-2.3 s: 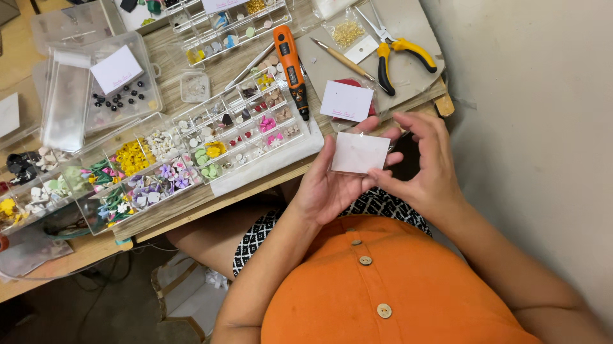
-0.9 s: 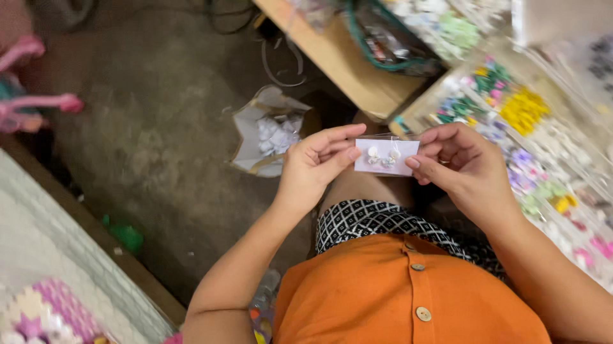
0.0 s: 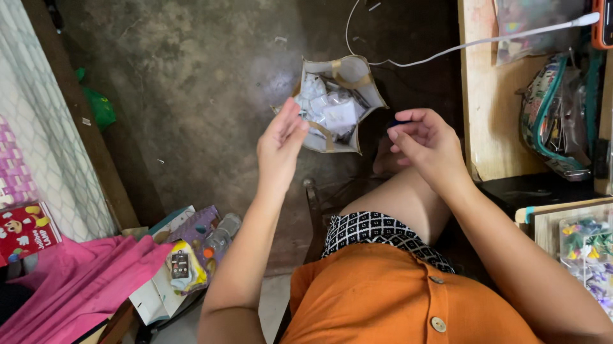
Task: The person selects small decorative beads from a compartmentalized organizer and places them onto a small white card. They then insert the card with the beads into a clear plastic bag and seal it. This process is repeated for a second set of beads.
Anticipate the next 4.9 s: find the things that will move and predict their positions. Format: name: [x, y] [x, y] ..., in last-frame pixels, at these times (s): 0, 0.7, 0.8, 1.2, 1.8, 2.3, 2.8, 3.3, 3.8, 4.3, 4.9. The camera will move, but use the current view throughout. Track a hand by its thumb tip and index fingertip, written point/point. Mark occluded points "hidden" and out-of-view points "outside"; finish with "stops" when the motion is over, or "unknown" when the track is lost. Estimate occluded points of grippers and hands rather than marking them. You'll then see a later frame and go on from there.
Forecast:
left hand: [306, 123]/[290, 99] [448, 169]/[459, 151] [485, 188]/[500, 174] outside outside outside outside outside outside outside outside
right hand: [392, 135]/[397, 119] [490, 189]/[493, 172] [529, 218]/[536, 197] outside outside outside outside outside outside outside outside

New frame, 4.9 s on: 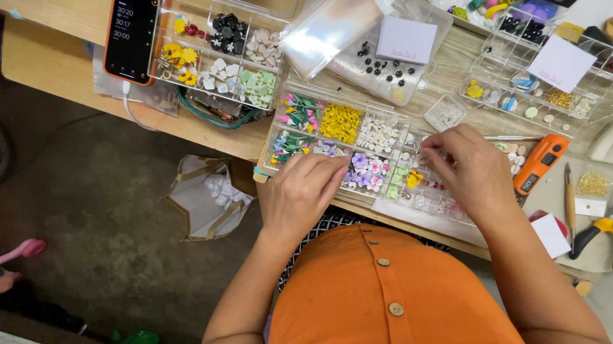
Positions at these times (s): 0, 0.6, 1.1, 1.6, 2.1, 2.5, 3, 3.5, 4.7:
small white card with pink writing: [551, 236] [551, 236] [551, 236] [551, 236] [536, 233] [549, 233] [493, 222] [323, 174] [265, 164]
left hand: [345, 170]/[345, 160] [345, 170]/[345, 164] [346, 169]/[353, 161] [448, 189]/[456, 184] [524, 227]/[524, 220] [522, 230]/[526, 223] [482, 220]/[477, 214] [301, 180]/[302, 175] [259, 173]/[252, 143]
right hand: [426, 150]/[430, 148] [431, 146]/[430, 138] [450, 151]/[447, 142] [546, 193]/[544, 188] [529, 256]/[570, 232] [560, 249]/[569, 249] [494, 240]/[506, 250] [353, 188]/[354, 195] [285, 170]/[283, 174]

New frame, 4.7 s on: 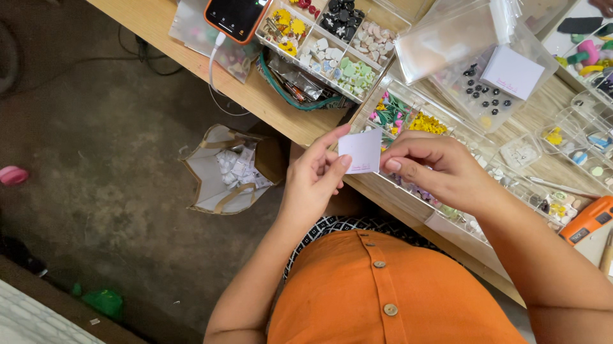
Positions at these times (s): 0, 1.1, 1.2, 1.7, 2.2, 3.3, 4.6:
small white card with pink writing: [360, 152] [287, 78] [289, 76] [297, 85] [307, 86] [327, 78] [314, 84]
white and pale blue earring: hidden hidden hidden hidden [348, 85] [330, 107] [323, 107]
left hand: [346, 159]/[346, 128] [278, 96]/[269, 72] [281, 95]/[271, 72] [289, 102]/[281, 78] [294, 107]/[285, 82] [319, 107]/[322, 82] [311, 107]/[315, 86]
right hand: [387, 162]/[379, 166] [344, 76]/[349, 74] [341, 71]/[346, 74] [341, 71]/[347, 76] [350, 86]/[357, 84] [336, 98]/[336, 95] [330, 97]/[331, 96]

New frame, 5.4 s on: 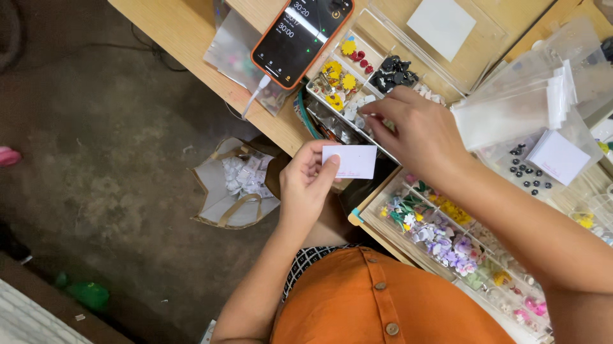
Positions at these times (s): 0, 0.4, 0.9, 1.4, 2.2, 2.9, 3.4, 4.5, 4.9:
small white card with pink writing: [350, 161] [340, 154] [347, 161] [418, 209] [558, 298] [567, 322] [552, 309] [537, 266] [517, 237]
white and pale blue earring: hidden hidden [333, 163] [401, 210] [561, 305] [570, 332] [536, 301] [524, 260] [504, 233]
white and pale blue earring: hidden hidden [386, 126] [461, 224] [551, 301] [563, 321] [563, 316] [548, 270] hidden
left hand: [334, 158]/[336, 145] [326, 150]/[328, 135] [317, 154]/[334, 144] [397, 206]/[405, 188] [562, 306]/[567, 292] [571, 332]/[578, 321] [553, 304]/[556, 291] [547, 276]/[545, 261] [531, 246]/[520, 232]
right hand: [369, 118]/[369, 113] [360, 113]/[364, 107] [386, 141]/[393, 136] [451, 237]/[461, 219] [562, 310]/[568, 299] [574, 323]/[584, 322] [572, 319]/[576, 304] [576, 269]/[577, 260] [569, 237]/[567, 237]

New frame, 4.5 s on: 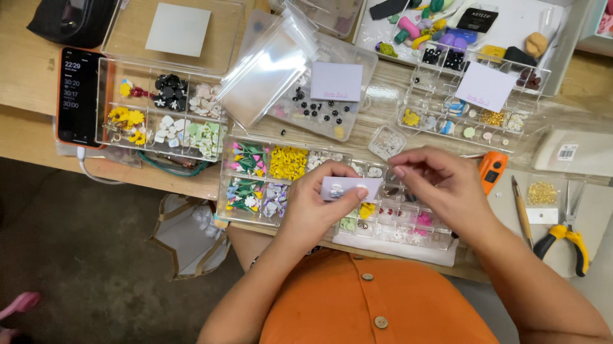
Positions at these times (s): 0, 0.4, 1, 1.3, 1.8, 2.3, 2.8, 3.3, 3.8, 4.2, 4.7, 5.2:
small white card with pink writing: [351, 189] [324, 173] [326, 174] [335, 181] [377, 217] [379, 233] [380, 236] [375, 229] [342, 186] [338, 171] [344, 174] [377, 191]
white and pale blue earring: [336, 190] [311, 175] [314, 177] [321, 183] hidden hidden hidden hidden [326, 186] [328, 179] [332, 171] hidden
white and pale blue earring: [361, 188] hidden hidden hidden hidden hidden hidden hidden [353, 189] [346, 173] [352, 177] [380, 195]
left hand: [362, 195]/[356, 181] [337, 174]/[328, 166] [339, 177]/[333, 171] [347, 183]/[343, 174] [384, 223]/[385, 214] [389, 242]/[389, 232] [386, 243]/[381, 231] [381, 233]/[374, 217] [345, 195]/[335, 170] [324, 171]/[330, 158] [332, 175]/[340, 165] [365, 187]/[376, 181]
right hand: [395, 173]/[394, 164] [390, 145]/[393, 145] [381, 142]/[386, 144] [388, 151]/[394, 147] [398, 207]/[396, 203] [401, 226]/[400, 224] [398, 234]/[395, 231] [390, 228]/[388, 227] [396, 154]/[399, 149] [383, 148]/[386, 145] [380, 151]/[388, 148] [400, 163]/[399, 158]

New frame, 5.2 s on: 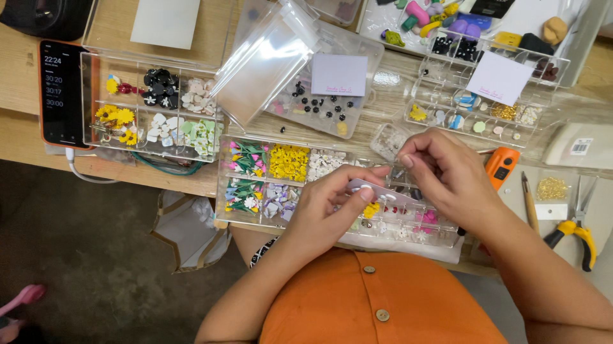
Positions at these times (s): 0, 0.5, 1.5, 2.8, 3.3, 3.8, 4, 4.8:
small white card with pink writing: [383, 195] [401, 217] [416, 281] [419, 294] [421, 304] [416, 310] [411, 311] [367, 288]
white and pale blue earring: [386, 199] [406, 222] hidden hidden [426, 311] [418, 318] [412, 318] [370, 299]
left hand: [371, 191]/[381, 184] [388, 213]/[399, 206] [397, 282]/[399, 273] [400, 284]/[398, 273] [401, 291]/[397, 280] [399, 296]/[395, 280] [393, 295]/[390, 280] [350, 272]/[349, 256]
right hand: [406, 161]/[405, 156] [412, 185]/[415, 182] [414, 252]/[409, 250] [413, 278]/[410, 275] [414, 290]/[416, 286] [409, 291]/[406, 290] [403, 292]/[403, 289] [358, 276]/[362, 272]

